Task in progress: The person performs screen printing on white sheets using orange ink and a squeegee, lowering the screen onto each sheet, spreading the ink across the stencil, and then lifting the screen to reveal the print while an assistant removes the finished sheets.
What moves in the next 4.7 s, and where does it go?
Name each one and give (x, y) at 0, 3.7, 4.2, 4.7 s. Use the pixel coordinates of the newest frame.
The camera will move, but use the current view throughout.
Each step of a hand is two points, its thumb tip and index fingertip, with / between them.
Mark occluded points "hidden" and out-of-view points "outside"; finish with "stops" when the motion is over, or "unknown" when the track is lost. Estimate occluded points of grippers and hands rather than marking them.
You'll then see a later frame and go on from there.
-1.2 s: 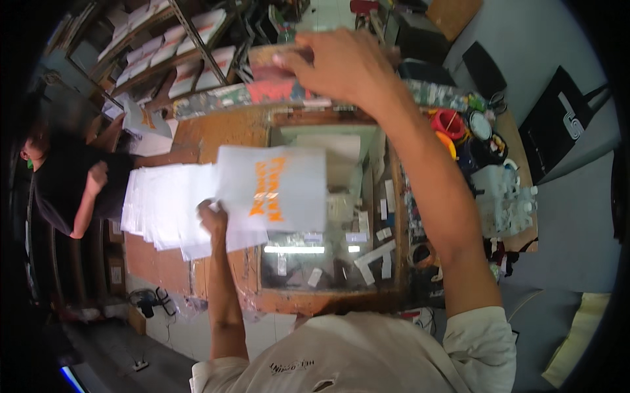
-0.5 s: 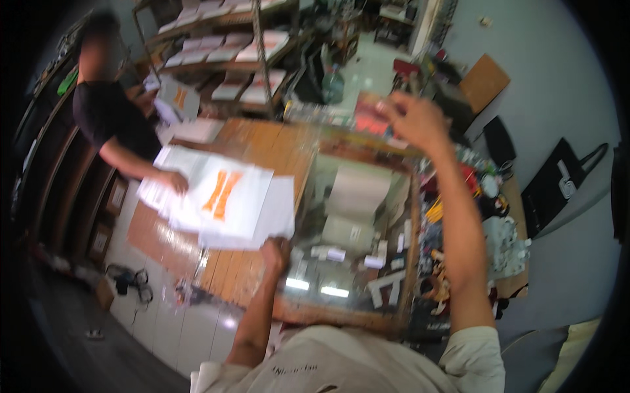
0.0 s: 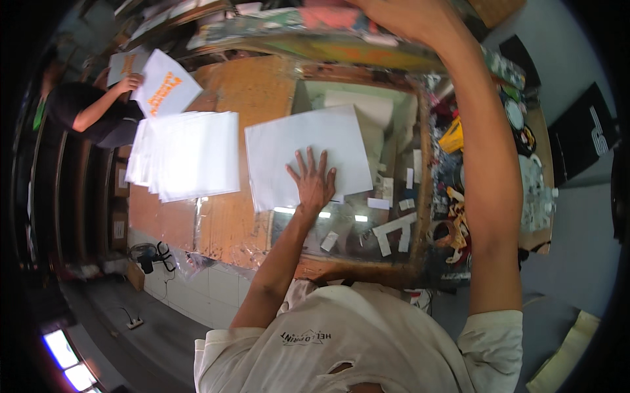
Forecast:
screen printing frame with orange ink: (340, 41) hidden (354, 140) (353, 142)
white sheet: (307, 157) (353, 151) hidden hidden
left hand: (331, 170)/(322, 152) (372, 221)/(371, 197) (291, 212)/(309, 198) (310, 212)/(321, 217)

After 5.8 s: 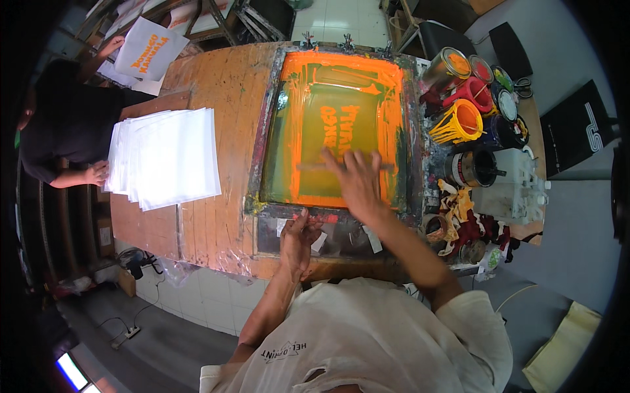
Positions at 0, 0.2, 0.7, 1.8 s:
screen printing frame with orange ink: (337, 131) (336, 131) (354, 80) (331, 19)
wooden squeegee: (345, 165) (342, 195) (361, 29) outside
white sheet: hidden hidden (337, 145) (192, 113)
left hand: (302, 212)/(306, 218) (299, 208)/(306, 205) (276, 150)/(266, 156) (233, 174)/(220, 169)
right hand: (345, 171)/(326, 147) (337, 200)/(328, 169) (339, 21)/(367, 33) outside

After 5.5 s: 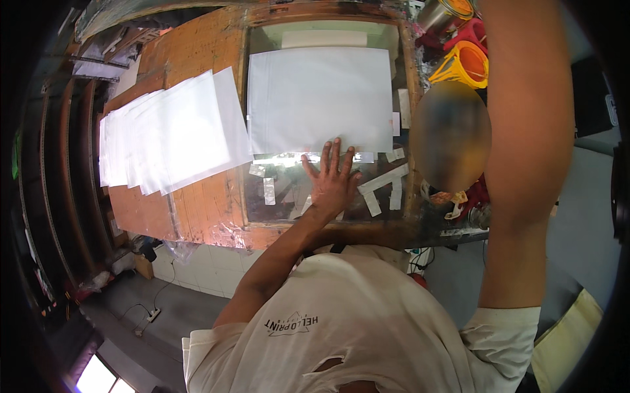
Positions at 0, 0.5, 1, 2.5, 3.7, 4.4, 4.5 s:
screen printing frame with orange ink: hidden (317, 81) (320, 85) (314, 84) outside outside outside
wooden squeegee: hidden (326, 137) (327, 153) (329, 112) hidden hidden hidden
white sheet: (320, 101) hidden hidden hidden (200, 97) (106, 132) (106, 132)
left hand: (358, 175)/(352, 149) (256, 194)/(270, 158) (287, 176)/(303, 178) (292, 178)/(299, 183) (176, 118)/(168, 121) (295, 126)/(281, 111) (304, 125)/(290, 108)

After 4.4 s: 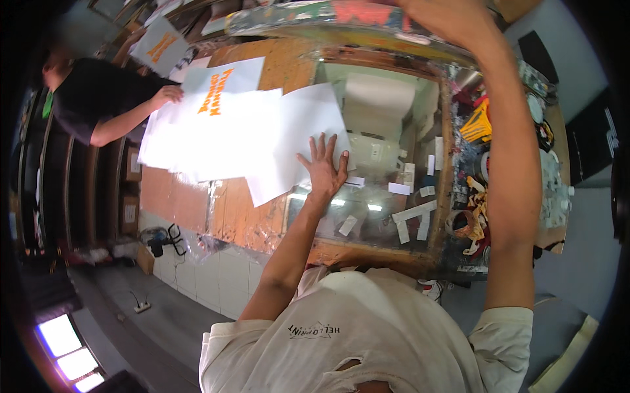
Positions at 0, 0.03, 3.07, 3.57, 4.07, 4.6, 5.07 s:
screen printing frame with orange ink: (374, 31) (375, 31) (390, 48) (376, 122) (375, 123) (371, 121) (372, 118)
wooden squeegee: hidden hidden hidden (375, 170) (376, 146) (383, 78) (377, 174)
white sheet: (295, 142) (302, 141) (384, 129) hidden hidden hidden hidden
left hand: (346, 154)/(335, 139) (353, 155)/(343, 138) (394, 205)/(391, 179) (330, 193)/(344, 196) (332, 196)/(344, 202) (335, 200)/(343, 209) (342, 193)/(343, 196)
right hand: outside outside outside (375, 174)/(365, 146) (377, 150)/(364, 123) (384, 83)/(370, 60) (381, 177)/(363, 146)

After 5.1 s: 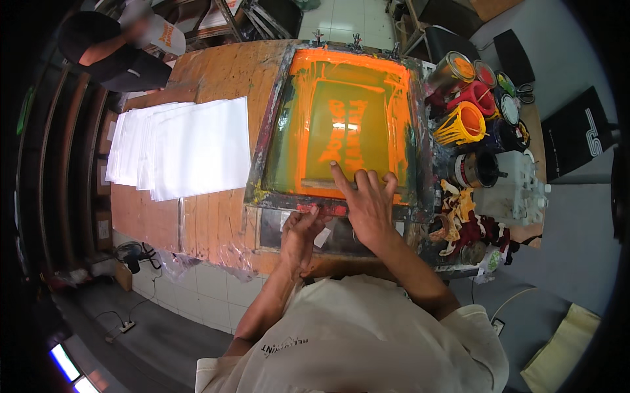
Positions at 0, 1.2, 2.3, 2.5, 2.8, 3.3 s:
screen printing frame with orange ink: (343, 128) (374, 35) (339, 46) (340, 44) (345, 41) (345, 37)
white sheet: hidden (217, 121) (122, 98) stops
white sheet: hidden hidden (200, 152) (201, 150) (201, 149) (283, 152)
left hand: (314, 207)/(315, 209) (198, 147)/(190, 144) (246, 184)/(243, 178) (244, 180)/(242, 177) (228, 168)/(228, 170) (306, 163)/(293, 144)
right hand: (353, 189)/(334, 159) outside outside/(392, 0) outside/(400, 1) outside/(401, 4) outside/(386, 4)

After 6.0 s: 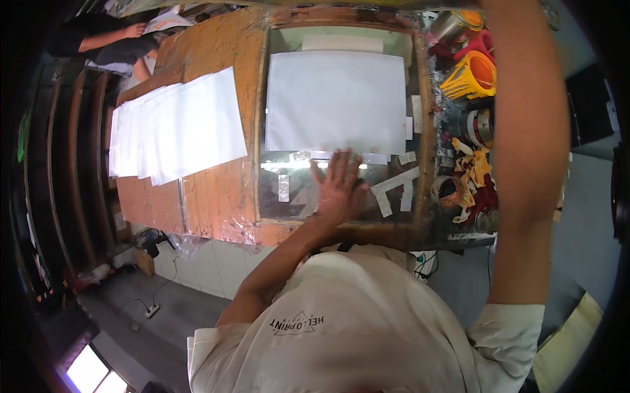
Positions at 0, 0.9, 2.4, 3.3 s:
screen printing frame with orange ink: hidden (338, 86) (332, 50) outside
wooden squeegee: hidden (342, 136) (333, 35) hidden
white sheet: (336, 103) (336, 103) (336, 103) (167, 127)
left hand: (364, 180)/(356, 153) (300, 173)/(315, 176) (262, 106)/(275, 98) (218, 137)/(212, 135)
right hand: outside (344, 138)/(325, 113) (307, 48)/(327, 1) unknown

